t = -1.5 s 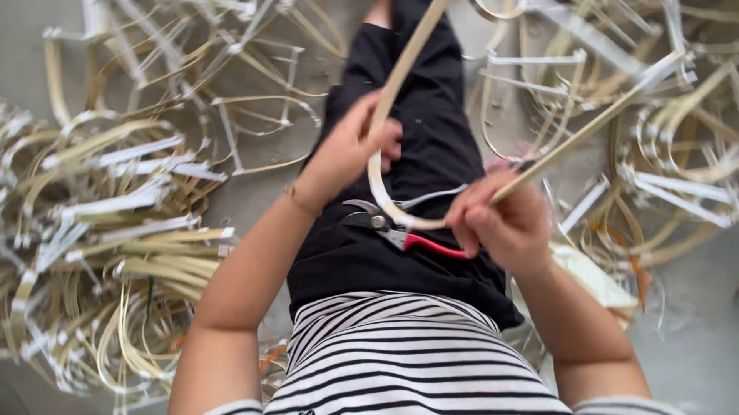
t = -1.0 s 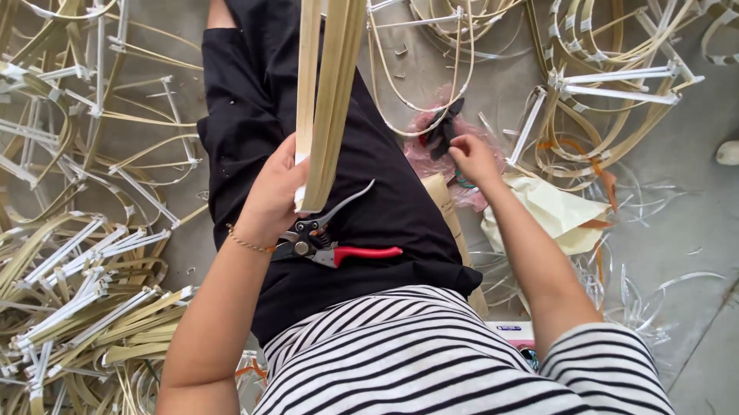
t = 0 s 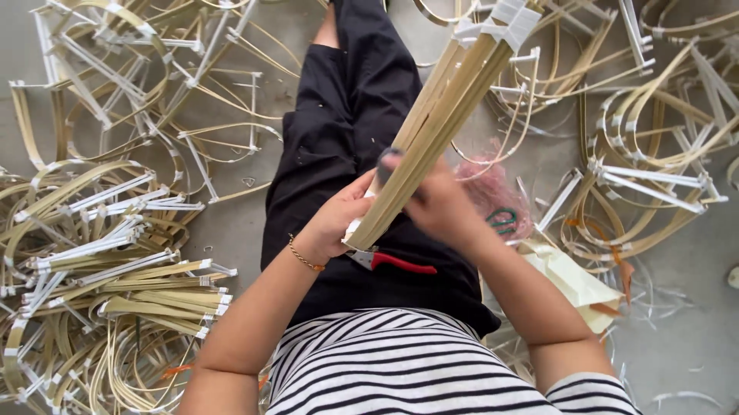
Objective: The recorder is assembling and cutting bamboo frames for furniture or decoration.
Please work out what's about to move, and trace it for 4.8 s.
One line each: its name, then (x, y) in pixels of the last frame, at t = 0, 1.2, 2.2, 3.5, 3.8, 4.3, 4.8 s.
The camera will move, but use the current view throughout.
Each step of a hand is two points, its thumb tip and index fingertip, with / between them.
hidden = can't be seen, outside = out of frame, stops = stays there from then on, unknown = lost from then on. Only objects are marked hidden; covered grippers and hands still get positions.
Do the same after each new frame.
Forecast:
U-shaped bamboo frame with white crossbar: (433, 124) (395, 97) (412, 113) (400, 119) (407, 121) (416, 123) (357, 184)
dark grey cloth: (389, 165) (391, 178) (427, 119) (424, 54) (428, 50) (371, 169) (406, 131)
left hand: (383, 199)/(398, 170) (319, 161)/(302, 123) (359, 204)/(379, 172) (348, 202)/(366, 173) (348, 209)/(364, 171) (352, 201)/(368, 166) (347, 192)/(365, 176)
right hand: (407, 186)/(402, 152) (398, 210)/(377, 160) (397, 139)/(386, 109) (415, 75)/(416, 74) (409, 102)/(413, 86) (384, 144)/(394, 132) (380, 138)/(382, 92)

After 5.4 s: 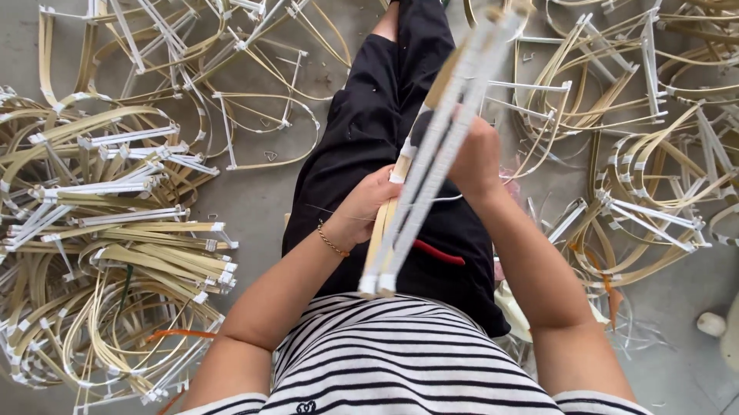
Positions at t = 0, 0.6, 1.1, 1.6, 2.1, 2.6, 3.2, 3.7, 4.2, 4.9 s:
U-shaped bamboo frame with white crossbar: (425, 159) (376, 129) (451, 96) (423, 184) (422, 189) outside hidden hidden hidden hidden
U-shaped bamboo frame with white crossbar: (525, 127) (525, 127) (525, 127) (525, 127) (525, 127) (525, 127) (556, 110) (441, 120) (444, 138) (468, 191)
dark grey cloth: (427, 127) (503, 172) hidden hidden hidden (505, 207) (505, 207) hidden hidden hidden
left hand: (406, 187)/(418, 171) (379, 162)/(393, 152) (386, 160)/(379, 151) (368, 128)/(358, 88) (352, 118)/(354, 98) (233, 44)/(194, 19) (392, 134)/(380, 102) (396, 101)/(403, 82) (386, 103)/(394, 96) (419, 214)/(406, 174)
right hand: (428, 141)/(433, 118) (498, 170)/(498, 144) (475, 160)/(477, 135) (465, 184)/(452, 182) (456, 225)/(448, 202) (527, 171)/(528, 166) (554, 160)/(556, 155) (480, 217)/(490, 205) (465, 232)/(467, 218) (510, 181)/(505, 151)

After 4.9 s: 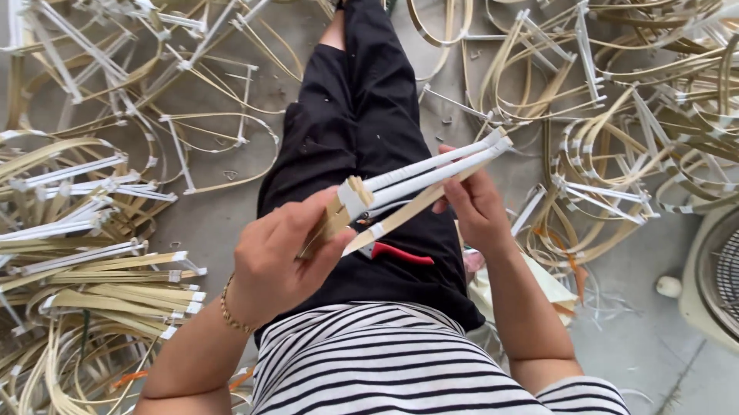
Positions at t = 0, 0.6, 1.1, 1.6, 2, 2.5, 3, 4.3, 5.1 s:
U-shaped bamboo frame with white crossbar: (398, 202) (430, 216) (310, 251) (306, 265) (303, 271) (306, 251) (317, 247) (349, 281) hidden
red-handled pruning shears: (375, 242) (375, 242) (375, 242) (375, 242) (375, 242) (375, 242) (378, 225) (417, 205) (469, 186)
left hand: (352, 230)/(333, 193) (390, 261)/(370, 216) (363, 248)/(368, 222) (378, 275)/(372, 263) (382, 287)/(370, 279) (364, 249)/(371, 219) (267, 130)/(292, 119) (362, 188)/(377, 189) (219, 35)/(168, 7)
right hand: (451, 182)/(444, 153) (456, 183)/(448, 150) (409, 228)/(405, 245) (415, 252)/(424, 281) (400, 279)/(431, 301) (433, 217)/(422, 231) (405, 250)/(404, 198) (415, 247)/(406, 202) (458, 229)/(467, 198)

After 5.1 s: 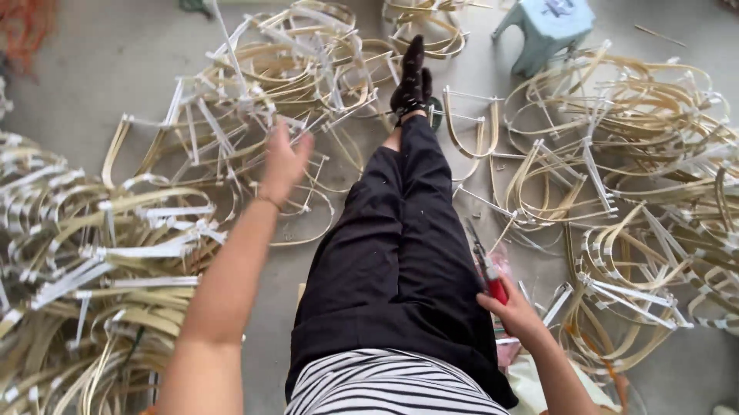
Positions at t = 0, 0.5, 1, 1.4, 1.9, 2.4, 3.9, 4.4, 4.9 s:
U-shaped bamboo frame with white crossbar: (477, 231) (477, 231) (477, 231) (477, 231) (460, 221) (457, 243) (415, 225) (383, 246) (398, 241)
red-handled pruning shears: (487, 269) (494, 292) (492, 280) (484, 282) stops
left hand: (307, 135)/(277, 117) (404, 226)/(399, 202) (405, 204)/(399, 204) (408, 203)/(404, 204) (401, 205)/(397, 207) (394, 217)/(388, 221) (367, 173)/(374, 164) (350, 185)/(354, 180) (369, 171)/(378, 161)
right hand: (478, 300)/(486, 273) (489, 314)/(503, 298) (493, 298)/(506, 275) (516, 235)/(523, 237) (475, 235)/(477, 234) (464, 257)/(479, 250) (434, 295)/(429, 296) (394, 323)/(394, 328) (407, 335)/(401, 323)

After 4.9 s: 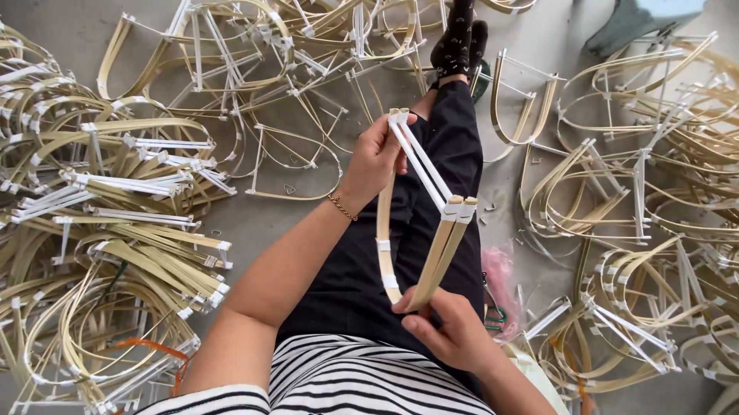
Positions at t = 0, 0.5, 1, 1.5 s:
U-shaped bamboo frame with white crossbar: (419, 216) (344, 203) (326, 209) (335, 211)
left hand: (402, 129)/(415, 119) (411, 158)/(418, 164) (392, 174)/(402, 180) (393, 172)/(403, 177)
right hand: (408, 319)/(404, 305) (534, 264)/(541, 256) (491, 287)/(506, 276) (498, 279)/(505, 271)

